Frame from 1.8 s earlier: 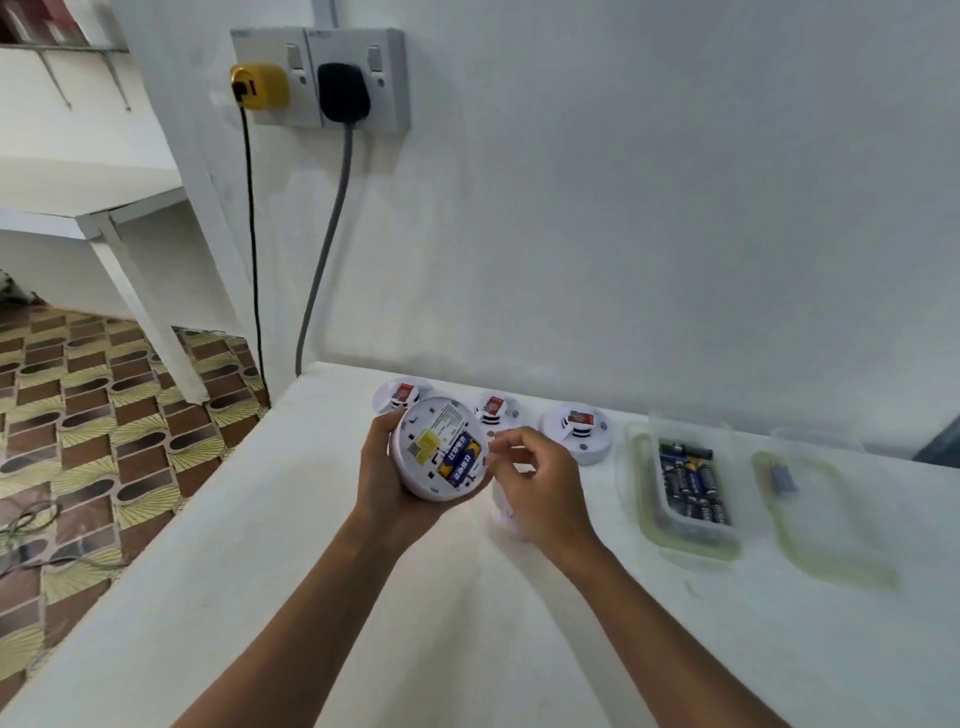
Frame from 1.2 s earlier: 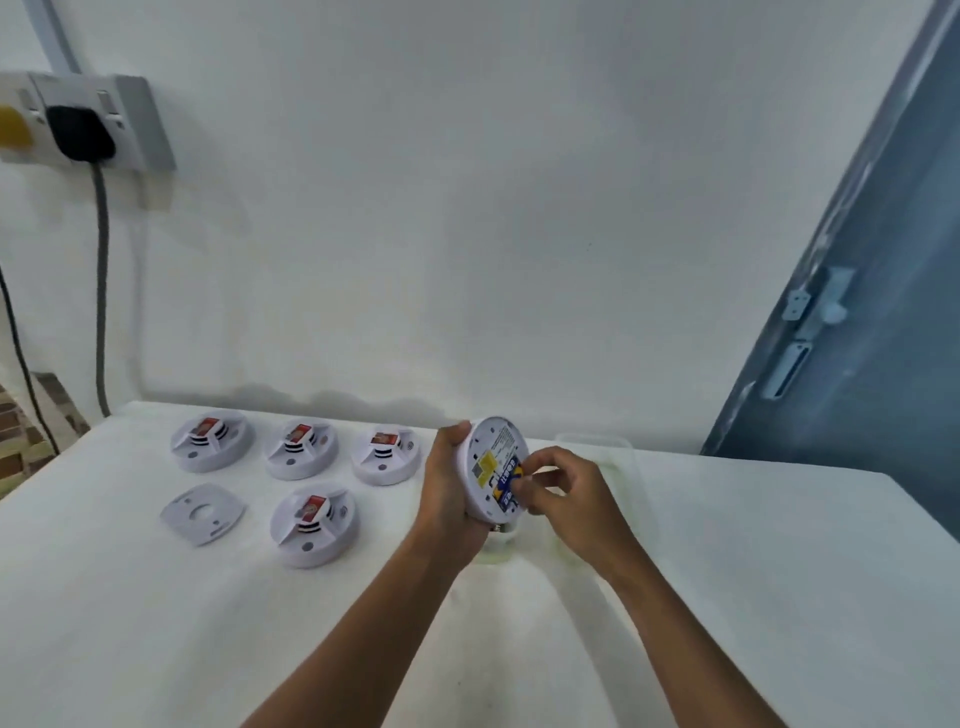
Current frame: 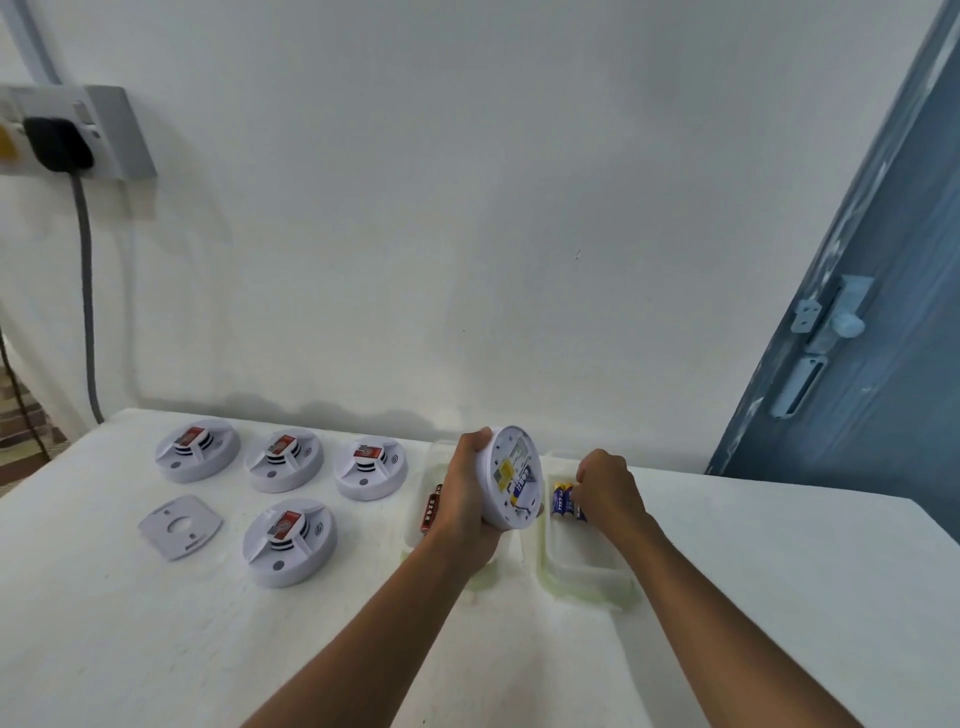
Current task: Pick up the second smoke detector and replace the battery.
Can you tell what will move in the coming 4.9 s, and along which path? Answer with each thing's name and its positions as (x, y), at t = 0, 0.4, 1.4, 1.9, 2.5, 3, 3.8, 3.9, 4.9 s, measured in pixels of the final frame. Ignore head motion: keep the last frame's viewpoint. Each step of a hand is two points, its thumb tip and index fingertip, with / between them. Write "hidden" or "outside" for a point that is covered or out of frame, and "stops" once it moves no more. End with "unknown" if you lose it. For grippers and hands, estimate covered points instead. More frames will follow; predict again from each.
round white smoke detector: (509, 477) (502, 478) (485, 472) (479, 476) (401, 475) (385, 481) (373, 461) (373, 461) (364, 470)
blue and yellow battery: (519, 483) (515, 484) (572, 496) (596, 501) (597, 507) stops
black Eveready battery: hidden hidden hidden hidden hidden hidden (402, 469) (400, 469) (380, 488)
left hand: (494, 433)/(524, 444) (486, 434)/(530, 445) (474, 432)/(509, 454) (460, 436)/(495, 444) (373, 436)/(417, 437) (358, 439)/(400, 445) (347, 421)/(394, 424) (346, 422)/(392, 423) (334, 429)/(382, 435)
right hand: (588, 490)/(583, 487) (517, 494)/(517, 473) (510, 491)/(495, 476) (596, 465)/(603, 474) (498, 474)/(488, 472) (483, 499)/(475, 499) (388, 476)/(399, 438) (390, 469)/(398, 435) (405, 494)/(384, 443)

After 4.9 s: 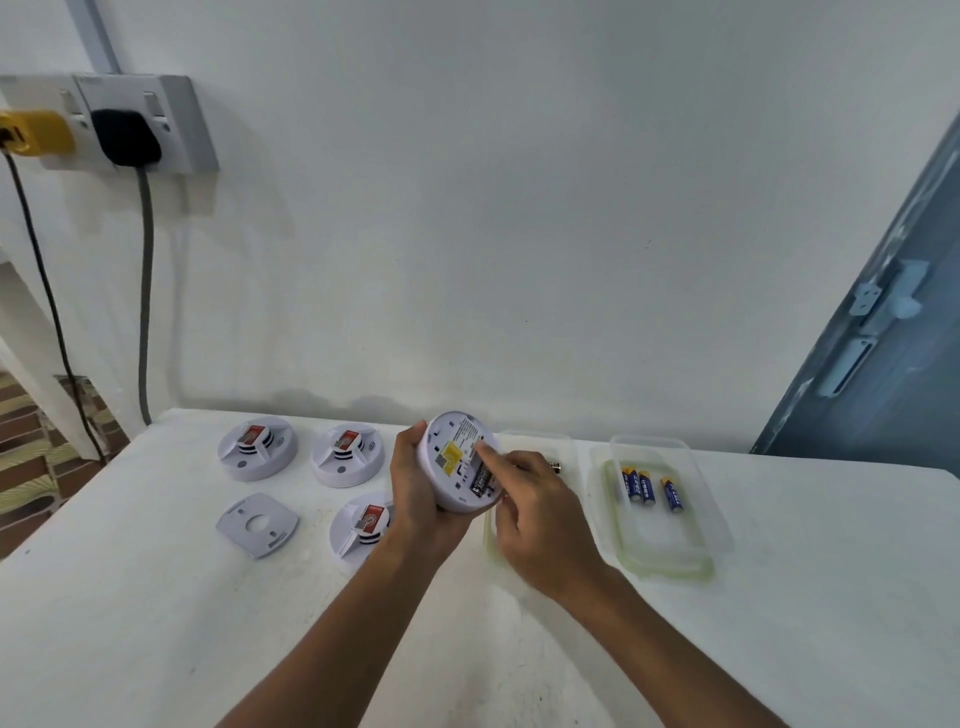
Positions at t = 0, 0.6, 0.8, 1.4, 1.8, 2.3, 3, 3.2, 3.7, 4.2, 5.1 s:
round white smoke detector: (461, 462) (455, 472) (456, 471) (445, 462) (441, 458) (450, 442) (426, 434) (426, 437) (416, 450) (244, 518) (113, 596)
white detector mounting plate: (257, 524) (257, 524) (257, 524) (257, 524) (257, 524) (257, 524) (257, 524) (257, 524) (257, 524) (249, 527) (234, 534)
black Eveready battery: (482, 479) (471, 485) (474, 483) (466, 473) (469, 462) (474, 448) (439, 464) (434, 468) (425, 482) (276, 526) (143, 600)
black Eveready battery: hidden hidden hidden (504, 430) (458, 464) (465, 440) (428, 449) (424, 454) (414, 467) (265, 518) (130, 596)
left hand: (427, 423)/(474, 427) (429, 433)/(467, 436) (429, 433)/(466, 434) (419, 425)/(455, 425) (417, 421)/(461, 428) (417, 408)/(467, 411) (402, 384)/(456, 403) (401, 387)/(456, 408) (397, 397)/(453, 420) (212, 486)/(287, 480) (64, 583)/(167, 555)
right hand: (512, 484)/(482, 435) (549, 464)/(537, 460) (548, 461)/(535, 466) (503, 429)/(506, 423) (455, 474)/(457, 461) (438, 468)/(457, 419) (435, 437)/(436, 381) (436, 433)/(436, 386) (424, 444)/(425, 397) (355, 452)/(345, 438) (206, 557)/(241, 494)

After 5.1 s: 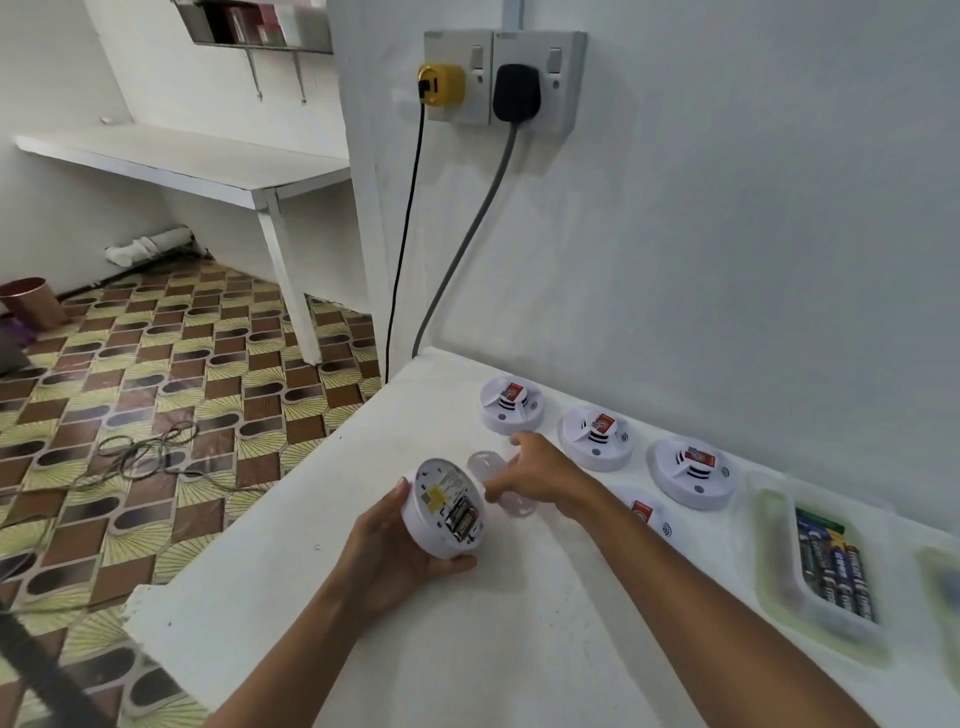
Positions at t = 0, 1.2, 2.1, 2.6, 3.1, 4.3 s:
round white smoke detector: (444, 509) (438, 511) (441, 517) (436, 519) (437, 519) (551, 587)
white detector mounting plate: (501, 482) (449, 506) (448, 510) (448, 512) (451, 512) (579, 604)
left hand: (429, 488)/(471, 486) (423, 484)/(469, 484) (424, 493)/(462, 484) (417, 486)/(458, 492) (410, 503)/(460, 509) (583, 583)/(546, 515)
right hand: (487, 496)/(506, 446) (427, 510)/(442, 473) (424, 514)/(448, 474) (428, 517)/(452, 480) (429, 512)/(458, 486) (617, 553)/(587, 541)

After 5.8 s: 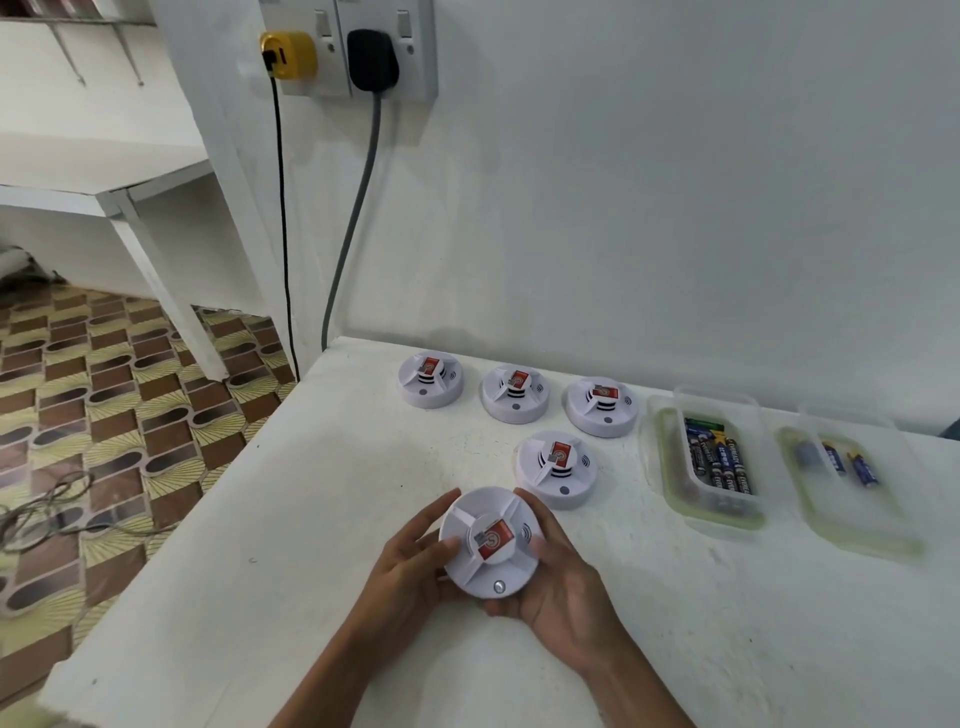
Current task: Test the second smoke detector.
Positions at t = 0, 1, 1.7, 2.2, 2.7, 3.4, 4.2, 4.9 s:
right hand: (511, 542)/(488, 498) (485, 590)/(495, 505) (484, 592)/(497, 505) (485, 589)/(496, 504) (485, 588)/(495, 503) (504, 551)/(493, 500) (485, 590)/(497, 503) (484, 587)/(496, 502)

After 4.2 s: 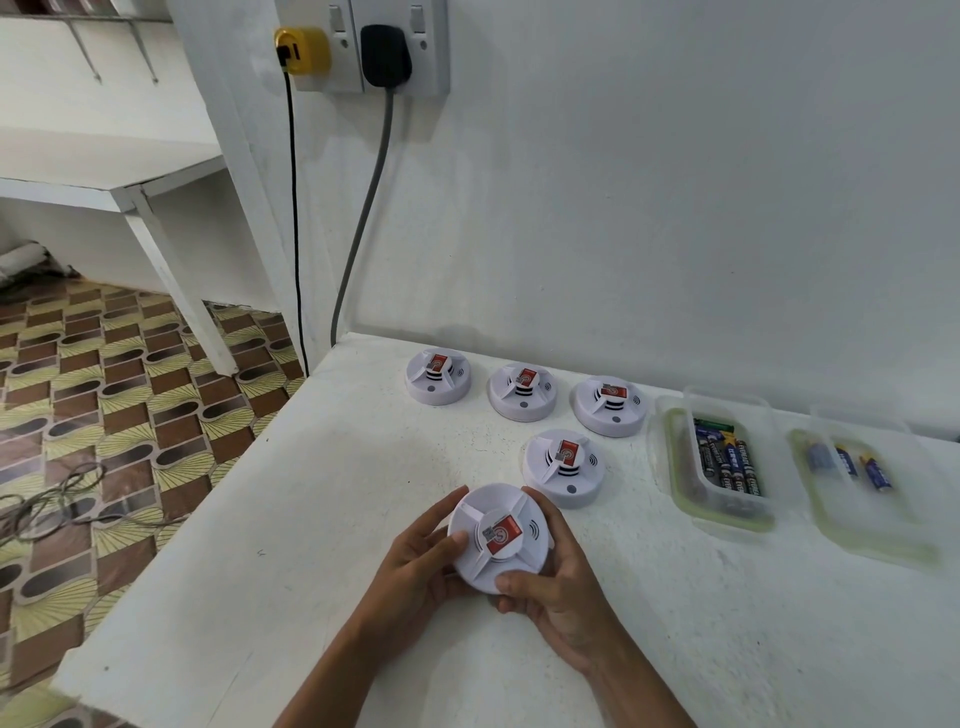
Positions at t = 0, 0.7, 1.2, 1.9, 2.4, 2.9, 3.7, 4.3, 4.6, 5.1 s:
right hand: (492, 585)/(505, 499) (491, 582)/(504, 498) (491, 582)/(504, 497) (491, 585)/(500, 498) (492, 582)/(502, 498) (512, 541)/(501, 495) (493, 582)/(500, 499) (492, 581)/(501, 499) (520, 533)/(499, 494) (581, 511)/(505, 491)

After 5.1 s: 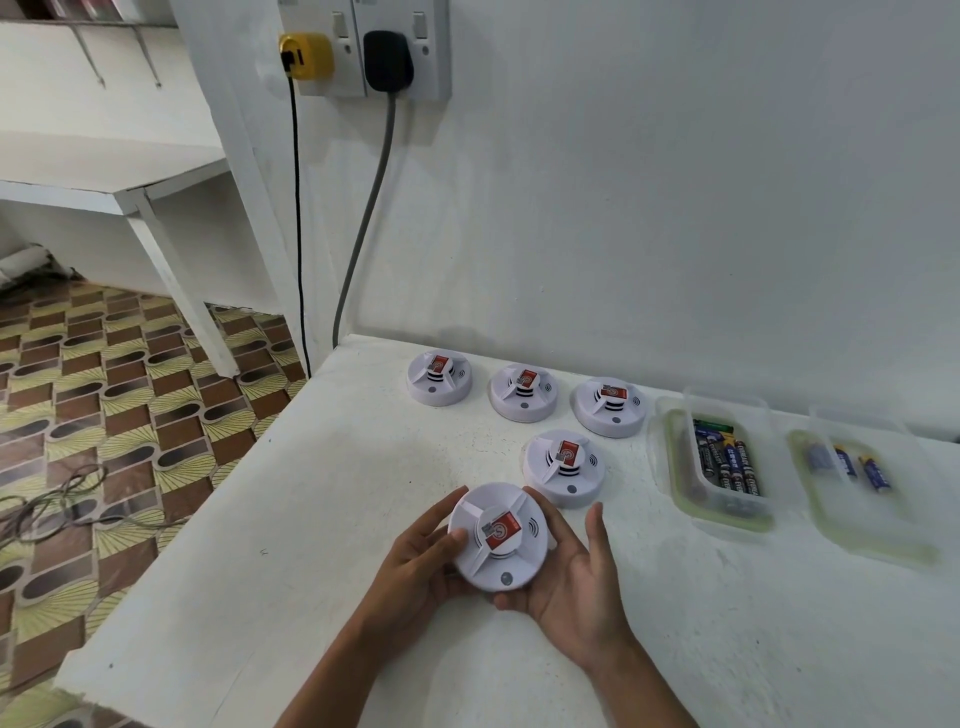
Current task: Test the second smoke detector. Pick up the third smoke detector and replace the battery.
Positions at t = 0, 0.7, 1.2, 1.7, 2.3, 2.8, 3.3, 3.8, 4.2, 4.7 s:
round white smoke detector: (498, 536) (499, 537) (498, 536) (498, 537) (498, 536) (498, 537) (490, 535) (452, 461) (466, 447) (462, 446)
left hand: (479, 534)/(477, 494) (480, 528)/(476, 495) (467, 534)/(475, 496) (468, 533)/(476, 496) (467, 532)/(474, 495) (468, 532)/(475, 496) (477, 533)/(468, 488) (475, 503)/(454, 432) (473, 485)/(470, 424) (464, 394)/(448, 354)
right hand: (581, 509)/(506, 491) (561, 514)/(501, 494) (554, 513)/(502, 496) (552, 505)/(501, 498) (549, 505)/(500, 498) (550, 518)/(497, 499) (534, 505)/(493, 499) (479, 450)/(495, 422) (522, 487)/(552, 425) (504, 436)/(531, 386)

